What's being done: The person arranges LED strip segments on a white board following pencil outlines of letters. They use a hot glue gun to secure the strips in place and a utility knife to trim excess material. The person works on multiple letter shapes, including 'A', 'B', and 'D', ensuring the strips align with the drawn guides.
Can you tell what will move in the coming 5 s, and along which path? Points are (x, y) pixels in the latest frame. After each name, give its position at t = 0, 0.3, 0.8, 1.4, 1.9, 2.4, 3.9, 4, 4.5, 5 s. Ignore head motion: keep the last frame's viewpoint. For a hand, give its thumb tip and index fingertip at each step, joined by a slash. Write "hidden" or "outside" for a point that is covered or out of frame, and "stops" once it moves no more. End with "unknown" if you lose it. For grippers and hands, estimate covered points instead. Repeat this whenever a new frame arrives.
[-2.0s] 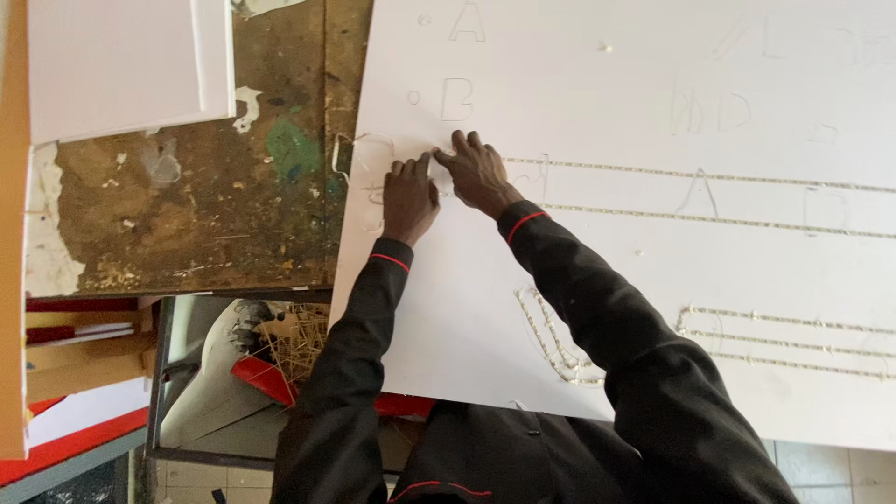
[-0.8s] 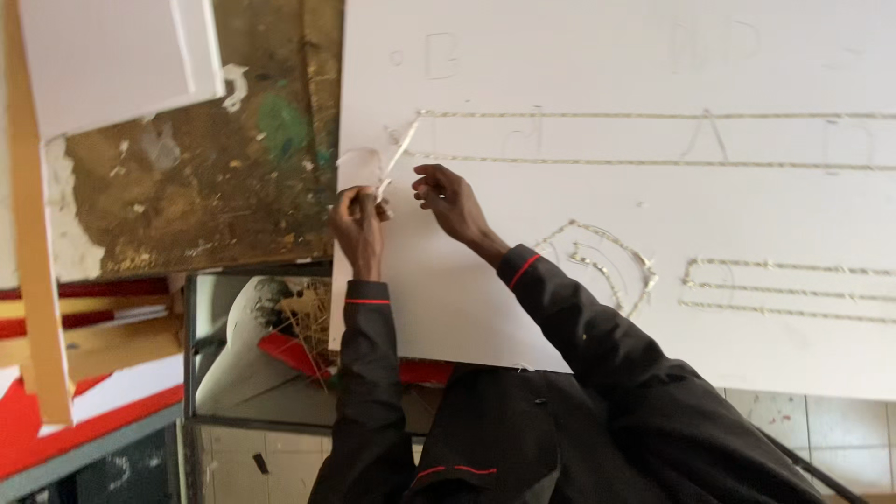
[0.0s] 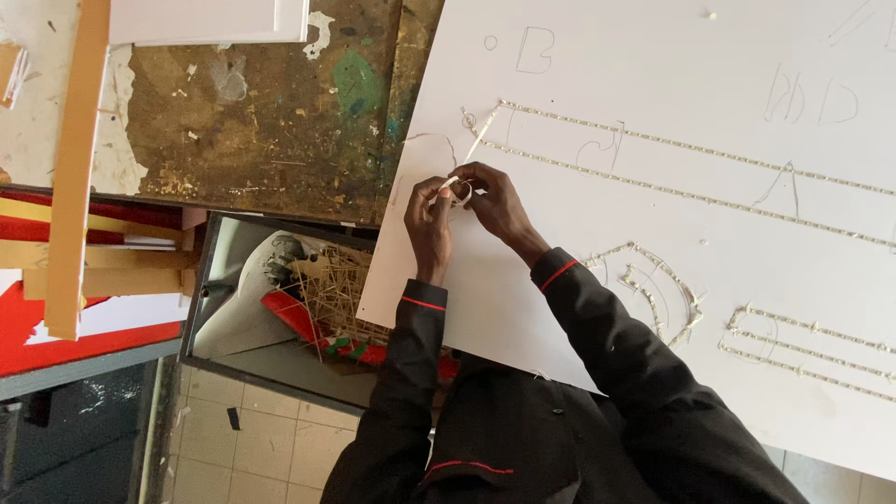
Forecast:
long white LED strip: (458, 186) (470, 176) (487, 165) (475, 159) (479, 157) (486, 168) (472, 213) (489, 220) (526, 228) (740, 219)
left hand: (447, 186)/(449, 184) (464, 172)/(454, 178) (480, 161)/(466, 173) (458, 149)/(450, 165) (484, 158)/(476, 152) (454, 153)/(455, 147) (354, 212)/(388, 214) (364, 224)/(405, 231) (512, 229)/(513, 216) (622, 311)/(621, 290)
right hand: (450, 186)/(451, 177) (464, 173)/(472, 168) (483, 158)/(488, 154) (482, 172)/(480, 154) (492, 156)/(496, 151) (493, 171)/(499, 169) (546, 141)/(548, 135) (566, 153)/(576, 132) (541, 291)/(533, 285) (850, 290)/(836, 290)

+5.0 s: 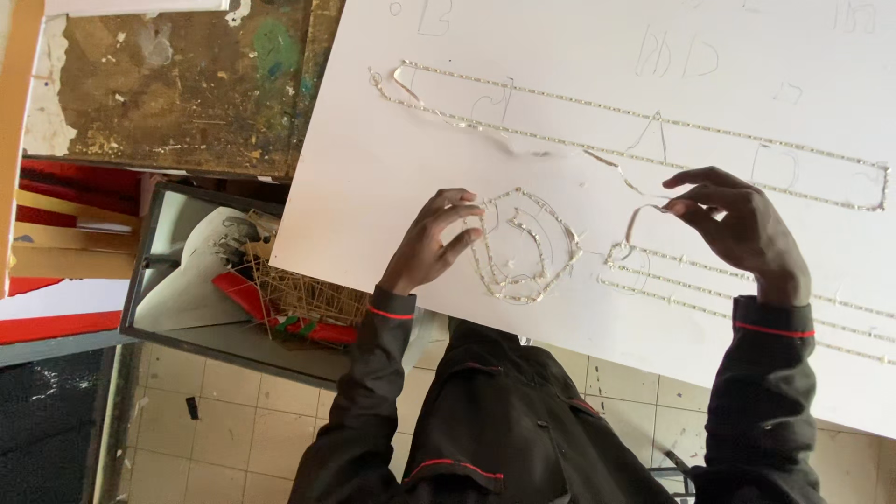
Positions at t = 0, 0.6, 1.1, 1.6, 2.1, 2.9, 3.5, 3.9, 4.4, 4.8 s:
long white LED strip: (588, 151) (571, 100) (545, 108) (541, 101) (546, 97) (552, 99) stops
left hand: (478, 231)/(482, 215) (377, 81)/(395, 70) (393, 73)/(397, 71) (391, 83)/(394, 79) (395, 86)/(397, 78) (396, 84)/(401, 60) (401, 90)/(402, 73) (396, 88)/(395, 86) (398, 94)/(397, 87) (409, 88)/(395, 83)
right hand: (674, 208)/(667, 211) (497, 117)/(498, 99) (422, 93)/(416, 84) (429, 78)/(416, 78) (436, 86)/(425, 83) (434, 93)/(425, 90) (434, 92)/(423, 92) stops

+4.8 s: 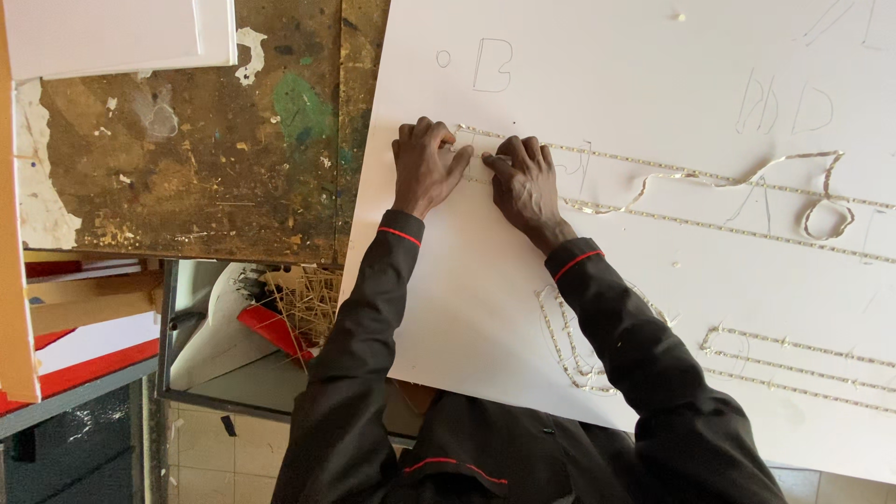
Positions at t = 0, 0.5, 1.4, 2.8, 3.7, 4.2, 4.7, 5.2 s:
long white LED strip: (651, 178) (683, 222) (688, 244) (607, 174) (773, 199) (739, 198) stops
left hand: (468, 153)/(451, 148) (471, 155)/(452, 141) (470, 154)/(453, 142) (575, 206)/(564, 166) (577, 192)/(561, 165) stops
right hand: (493, 162)/(487, 164) (558, 146)/(551, 140) (573, 176)/(568, 167) (603, 176)/(605, 162) outside outside outside/(879, 231) outside/(875, 226)

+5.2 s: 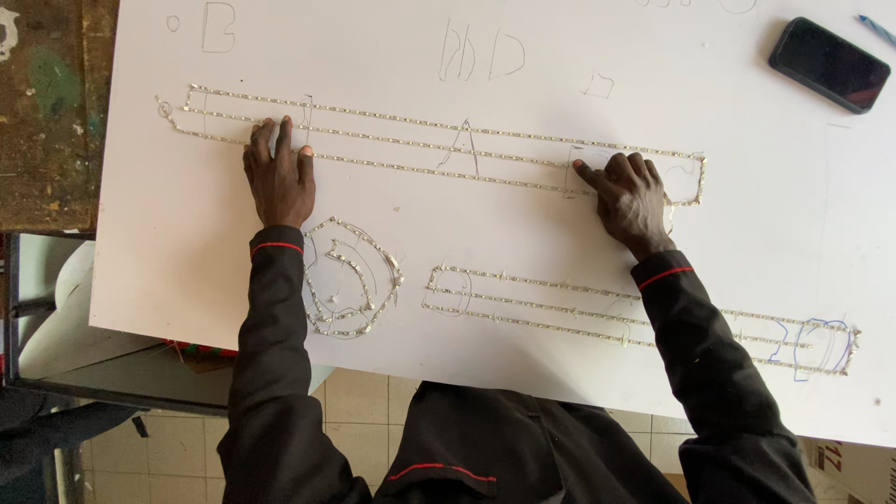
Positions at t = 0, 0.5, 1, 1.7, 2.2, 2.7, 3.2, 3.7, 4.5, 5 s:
long white LED strip: (455, 148) (461, 150) (459, 151) (451, 146) (452, 149) (471, 155) (472, 155) (474, 155) (496, 156) (494, 154)
left hand: (307, 147)/(289, 120) (372, 152)/(347, 130) (410, 168)/(378, 139) (527, 180)/(491, 151) (591, 190)/(569, 161) (590, 190)/(570, 163) (587, 190)/(573, 162) (598, 191)/(589, 164) (703, 210)/(691, 178) (704, 208)/(694, 179)
right hand: (600, 175)/(578, 165) (598, 177)/(578, 165) (598, 178)/(578, 166) (598, 173)/(577, 162) (659, 169)/(625, 168) (743, 175)/(719, 178) (754, 182)/(745, 170) (747, 189)/(734, 189) (762, 183)/(753, 185) (754, 183)/(750, 188)

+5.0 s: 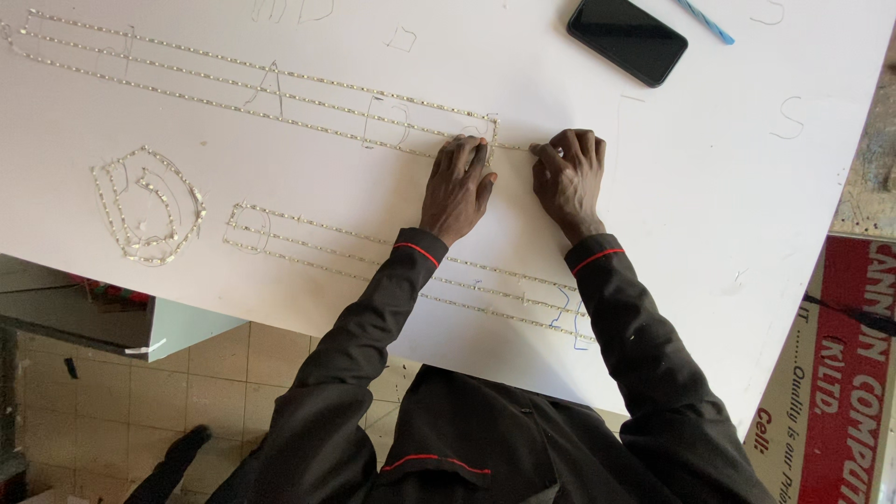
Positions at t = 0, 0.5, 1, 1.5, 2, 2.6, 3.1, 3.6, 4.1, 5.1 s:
long white LED strip: (269, 91) (267, 87) (273, 82) (286, 98) (286, 98) (286, 98) (286, 98) (252, 92) stops
orange utility knife: outside outside outside outside outside outside (610, 217) (495, 173) (494, 169) (486, 168)
left hand: (497, 172)/(488, 142) (494, 173)/(495, 141) (509, 177)/(499, 141) (671, 175)/(666, 156) (840, 116)/(826, 84) (791, 139)/(788, 110) (466, 144)/(470, 146) (483, 146)/(472, 140) (482, 141)/(473, 135) (480, 142)/(477, 134)
right hand: (541, 150)/(535, 154) (544, 151)/(536, 153) (576, 172)/(593, 122) (657, 219)/(656, 196) (878, 140)/(883, 110) outside (623, 192)/(608, 177) (489, 182)/(505, 152) (491, 180)/(499, 152) (491, 188)/(488, 164)

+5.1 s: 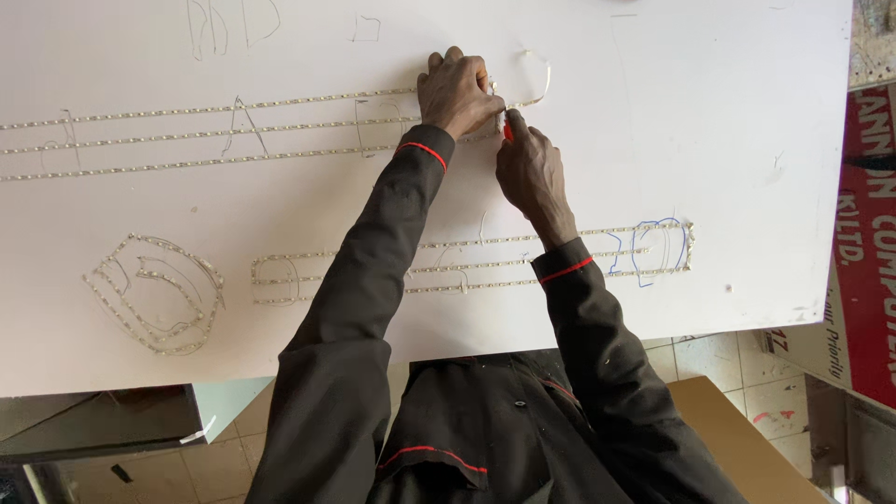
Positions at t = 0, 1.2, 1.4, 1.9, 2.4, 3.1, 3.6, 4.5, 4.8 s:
orange utility knife: (507, 132) (667, 115) stops
short white LED strip piece: hidden (598, 41) (593, 36) (726, 141) (728, 254) (738, 253) (715, 244) (795, 56) (801, 51)
left hand: (487, 106)/(482, 99) (496, 106)/(480, 100) (503, 102)/(482, 100) (499, 100)/(486, 103) (582, 181)/(575, 167) (701, 251)/(700, 256) (678, 237)/(680, 239) (614, 111)/(616, 114) (708, 96)/(729, 85)
right hand: (519, 150)/(508, 127) (614, 72)/(638, 31) (577, 58)/(614, 18) (731, 135)/(731, 139) (738, 254)/(734, 251) (739, 259)/(727, 246) (742, 253)/(742, 235) (774, 106)/(775, 81) (753, 113)/(781, 68)

